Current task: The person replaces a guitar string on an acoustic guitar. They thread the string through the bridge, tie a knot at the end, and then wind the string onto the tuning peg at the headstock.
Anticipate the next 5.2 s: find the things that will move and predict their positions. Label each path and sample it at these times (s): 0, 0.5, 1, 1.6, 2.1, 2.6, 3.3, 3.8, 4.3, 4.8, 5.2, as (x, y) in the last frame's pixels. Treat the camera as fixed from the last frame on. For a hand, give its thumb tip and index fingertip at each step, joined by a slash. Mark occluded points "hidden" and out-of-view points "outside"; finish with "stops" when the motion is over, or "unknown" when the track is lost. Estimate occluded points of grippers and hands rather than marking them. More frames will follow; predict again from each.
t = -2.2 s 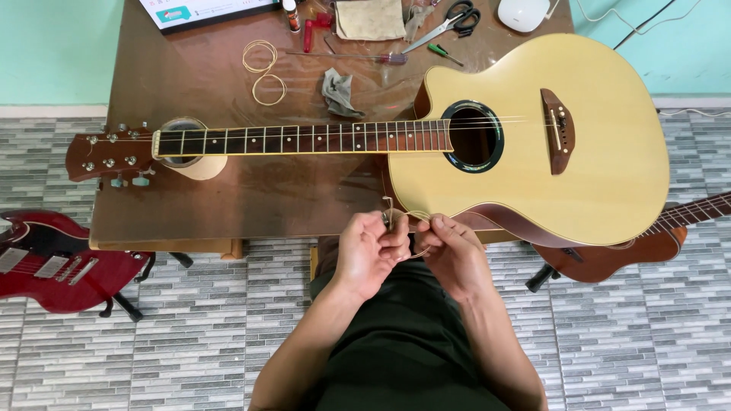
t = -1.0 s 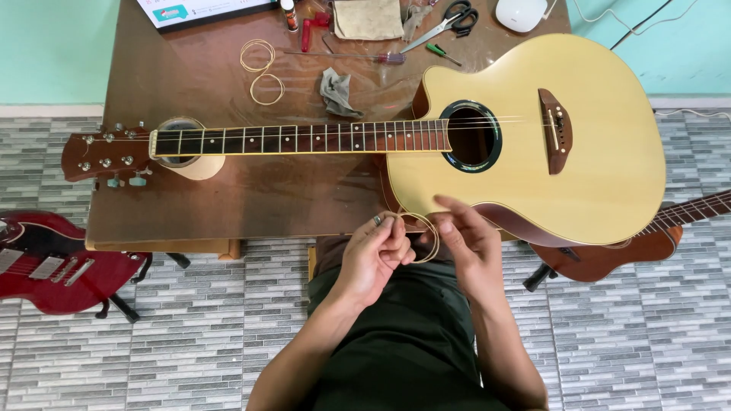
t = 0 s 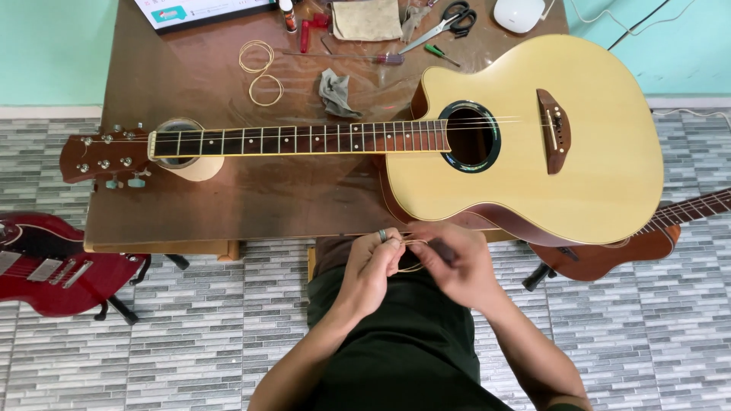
coiled bronze guitar string: (405, 255) (403, 242) (408, 248) (412, 267) (403, 244) (411, 238) (407, 263) (413, 242) (413, 256) (400, 249) (399, 239)
left hand: (398, 241)/(390, 265) (385, 227)/(379, 248) (384, 228)/(376, 245) (406, 243)/(391, 262) (392, 227)/(387, 245) (405, 235)/(401, 261) (405, 241)/(387, 261) (401, 238)/(397, 264) (408, 237)/(400, 265) (388, 231)/(387, 253) (380, 220)/(381, 240)
right hand: (411, 246)/(409, 235) (439, 242)/(446, 224) (461, 231)/(438, 225) (442, 225)/(454, 220) (430, 239)/(420, 227) (426, 226)/(419, 213) (419, 267)/(410, 251) (413, 236)/(429, 220) (431, 232)/(420, 225) (444, 256)/(404, 231) (406, 241)/(403, 239)

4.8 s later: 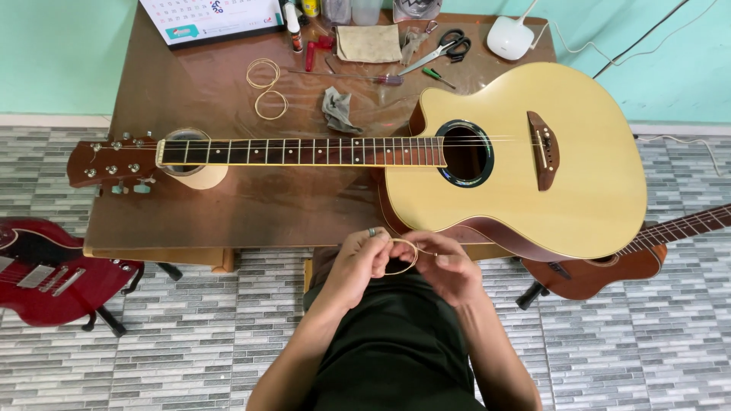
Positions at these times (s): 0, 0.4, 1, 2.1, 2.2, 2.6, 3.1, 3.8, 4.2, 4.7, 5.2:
coiled bronze guitar string: (397, 256) (397, 247) (302, 92) (290, 88) (290, 88) (290, 88) (290, 88) (290, 88) (290, 88) (290, 88) hidden
red string winder: (314, 49) (314, 49) (314, 49) (314, 49) (314, 49) (321, 58) (278, 26) (113, 123) (125, 125) (107, 122) (123, 135)
left hand: (386, 238)/(385, 259) (378, 227)/(379, 247) (368, 297)/(367, 266) (119, 114)/(123, 140) (116, 111)/(122, 133) (42, 151)/(53, 156) (198, 178)/(164, 187) (227, 157)/(212, 144) stops
right hand: (439, 263)/(401, 239) (403, 248)/(401, 246) (297, 80)/(313, 59) (461, 169)/(470, 134) (437, 134)/(431, 112) (315, 61)/(330, 59) (275, 34)/(275, 29) (110, 126)/(120, 130) (132, 124)/(124, 129) (108, 121)/(107, 125) (130, 125)/(132, 129)

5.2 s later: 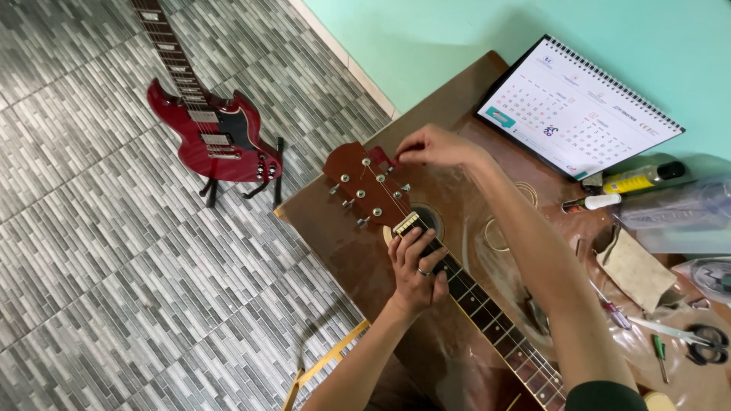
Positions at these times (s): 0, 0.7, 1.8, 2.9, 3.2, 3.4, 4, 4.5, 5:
red string winder: (386, 159) (385, 151) (380, 141) (374, 141) (378, 143) (385, 160) (384, 149) (390, 148) (382, 145)
left hand: (445, 273)/(446, 249) (444, 273)/(445, 248) (443, 274)/(437, 255) stops
right hand: (399, 159)/(395, 159) (382, 140)/(393, 146) (382, 124)/(389, 130) (374, 121)/(386, 129) (377, 123)/(389, 130) (389, 149)/(404, 153) (374, 139)/(393, 145) (393, 128)/(400, 141) (375, 129)/(384, 139)

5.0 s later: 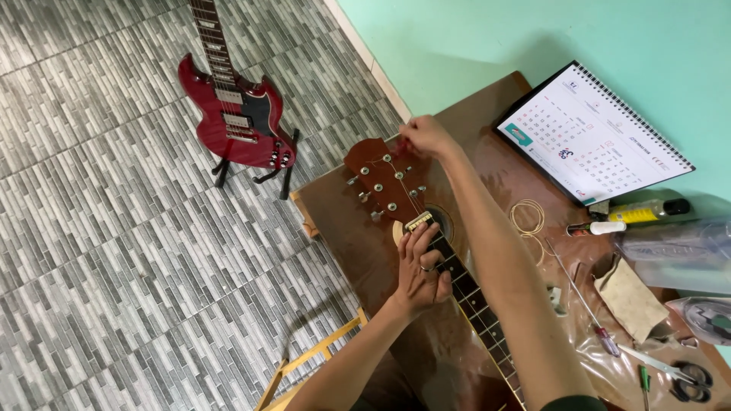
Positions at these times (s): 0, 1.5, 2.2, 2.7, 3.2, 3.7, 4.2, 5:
red string winder: (403, 145) (413, 158) (400, 144) (410, 158) (412, 155) (479, 184) (485, 194) (485, 194)
long thin guitar string: hidden hidden hidden hidden hidden hidden (451, 259) (439, 227)
left hand: (450, 273)/(442, 260) (451, 274)/(442, 263) (450, 275)/(441, 262) (451, 273)/(443, 262) (450, 272)/(441, 260) (452, 276)/(451, 257) (385, 154)/(390, 147) (387, 166)/(390, 152)
right hand: (397, 130)/(405, 141) (419, 151)/(427, 162) (398, 132)/(405, 144) (416, 150)/(428, 157) (422, 144)/(425, 154) (480, 198)/(491, 198) (415, 211)/(424, 209) (398, 181)/(396, 184)

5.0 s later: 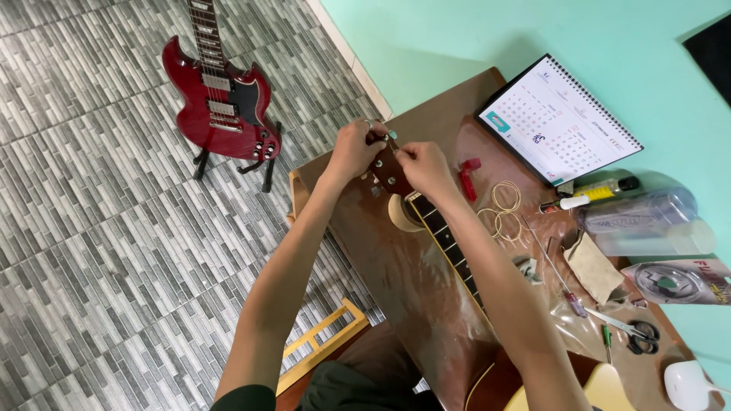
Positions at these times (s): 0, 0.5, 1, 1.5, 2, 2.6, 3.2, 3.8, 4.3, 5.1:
long thin guitar string: (432, 201) (420, 179) (463, 274) outside outside outside outside outside outside outside
left hand: (382, 145)/(385, 132) (368, 138)/(376, 129) (458, 282)/(463, 266) outside outside outside outside outside outside outside
right hand: (396, 156)/(393, 160) (428, 180)/(418, 179) (462, 279)/(461, 270) outside outside outside outside outside outside outside

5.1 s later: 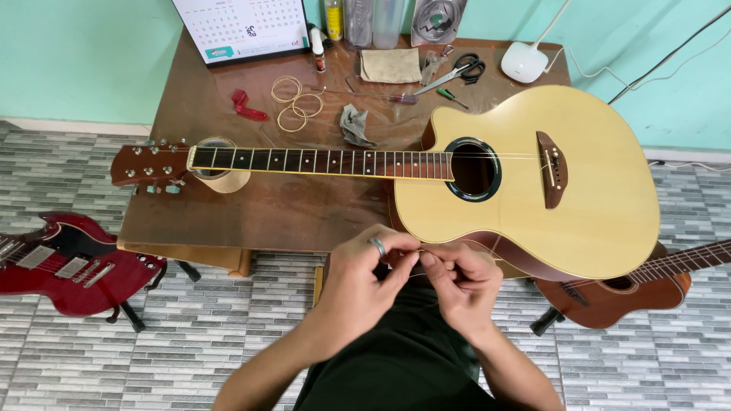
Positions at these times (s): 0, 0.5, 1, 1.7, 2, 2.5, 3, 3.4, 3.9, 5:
long thin guitar string: (423, 253) (415, 267) (431, 274) (431, 250) (431, 255) (422, 266) (424, 264) (420, 258) (429, 262) (430, 281)
left hand: (418, 253)/(417, 246) (404, 257)/(396, 271) (404, 272)/(403, 276) (420, 252)/(408, 256) (415, 256)/(405, 258) (405, 265)/(395, 266) (409, 262)/(400, 261) (415, 260)/(403, 265) (420, 267)/(407, 274) (414, 277)/(403, 281)
right hand: (425, 256)/(422, 253) (421, 265)/(413, 264) (437, 277)/(433, 265) (441, 256)/(443, 249) (440, 257)/(437, 254) (431, 267)/(432, 266) (436, 263)/(433, 257) (428, 265)/(428, 257) (435, 267)/(449, 259) (437, 289)/(440, 283)

